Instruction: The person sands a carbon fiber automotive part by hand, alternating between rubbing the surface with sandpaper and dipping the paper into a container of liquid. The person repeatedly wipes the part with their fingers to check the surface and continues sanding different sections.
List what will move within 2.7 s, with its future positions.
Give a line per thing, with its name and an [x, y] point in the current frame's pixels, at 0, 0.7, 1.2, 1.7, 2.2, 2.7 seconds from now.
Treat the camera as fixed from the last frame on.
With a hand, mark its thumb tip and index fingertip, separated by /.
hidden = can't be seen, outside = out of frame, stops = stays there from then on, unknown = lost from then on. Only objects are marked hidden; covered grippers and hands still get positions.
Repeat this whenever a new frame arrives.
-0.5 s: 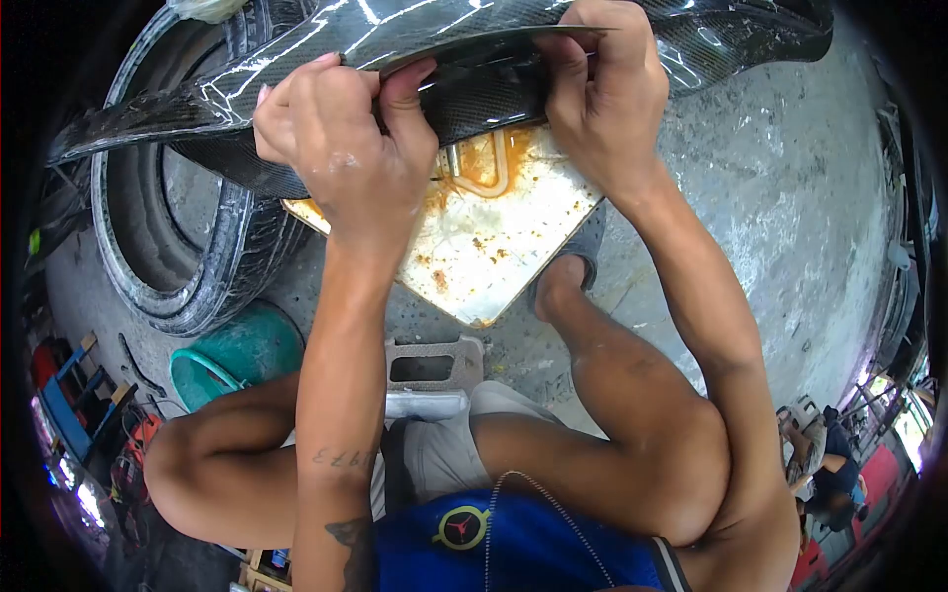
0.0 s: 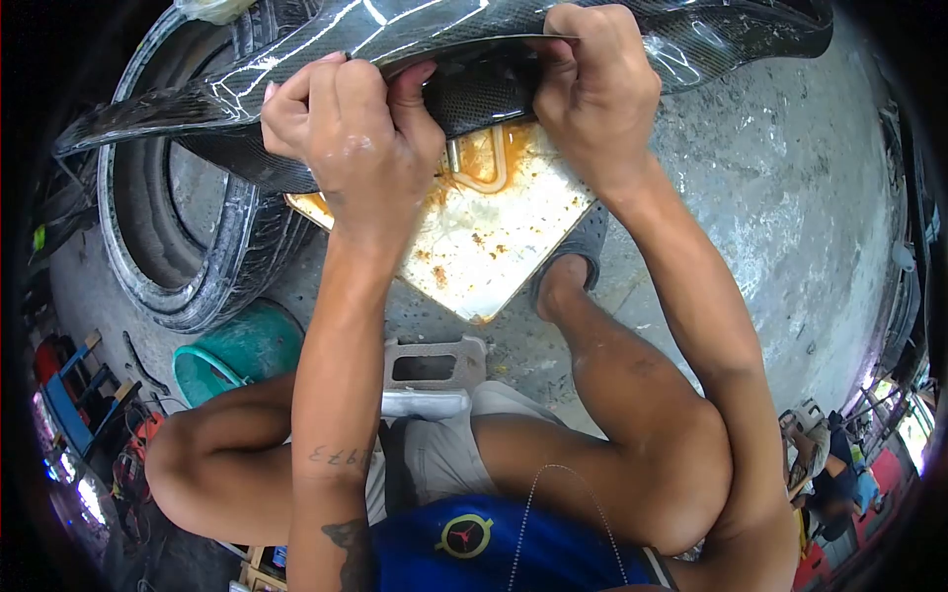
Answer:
thin flexible gray sanding sheet: [471, 41] [487, 46] [490, 58] [509, 83] [503, 67] [505, 32]
left hand: [422, 67]/[387, 80] [407, 73]/[396, 76] [402, 85]/[399, 84] [407, 113]/[412, 108] [412, 109]/[417, 93] [421, 66]/[400, 84]
right hand: [566, 50]/[546, 19] [574, 58]/[552, 21] [566, 47]/[550, 21] [550, 65]/[551, 26] [568, 61]/[551, 21] [564, 34]/[558, 14]

